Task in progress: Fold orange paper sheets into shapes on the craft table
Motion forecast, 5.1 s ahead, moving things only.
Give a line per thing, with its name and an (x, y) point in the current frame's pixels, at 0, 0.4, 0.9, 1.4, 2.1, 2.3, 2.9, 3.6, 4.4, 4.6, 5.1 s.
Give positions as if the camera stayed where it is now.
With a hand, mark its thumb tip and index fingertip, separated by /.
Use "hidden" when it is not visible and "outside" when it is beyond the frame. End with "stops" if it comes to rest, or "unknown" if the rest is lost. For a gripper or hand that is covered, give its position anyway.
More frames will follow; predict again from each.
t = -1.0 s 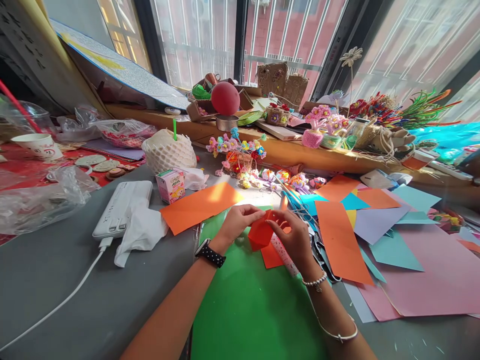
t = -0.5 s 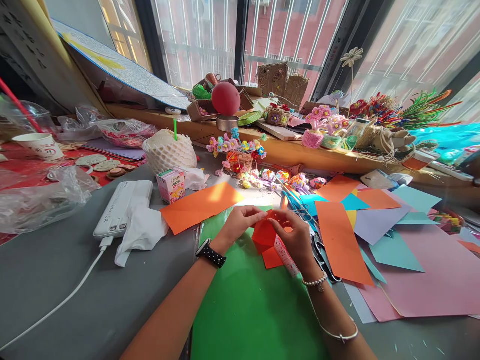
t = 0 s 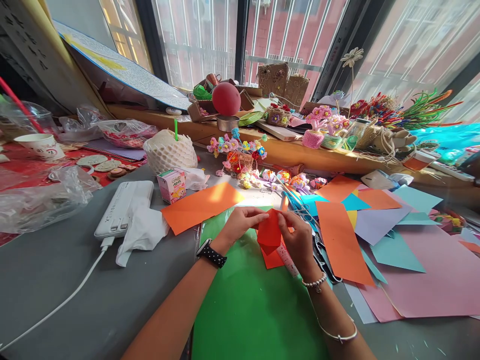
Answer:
folded red-orange paper piece: (269, 231) (274, 231) (275, 236) (275, 237) (275, 237) (275, 238) (274, 237) (275, 239) (276, 239) (276, 238) (271, 233)
left hand: (271, 216)/(271, 218) (273, 219)/(271, 222) (271, 217)/(274, 221) (272, 220)/(273, 222) (270, 221)/(273, 221) (270, 221)/(272, 221) (270, 221)/(271, 223) stops

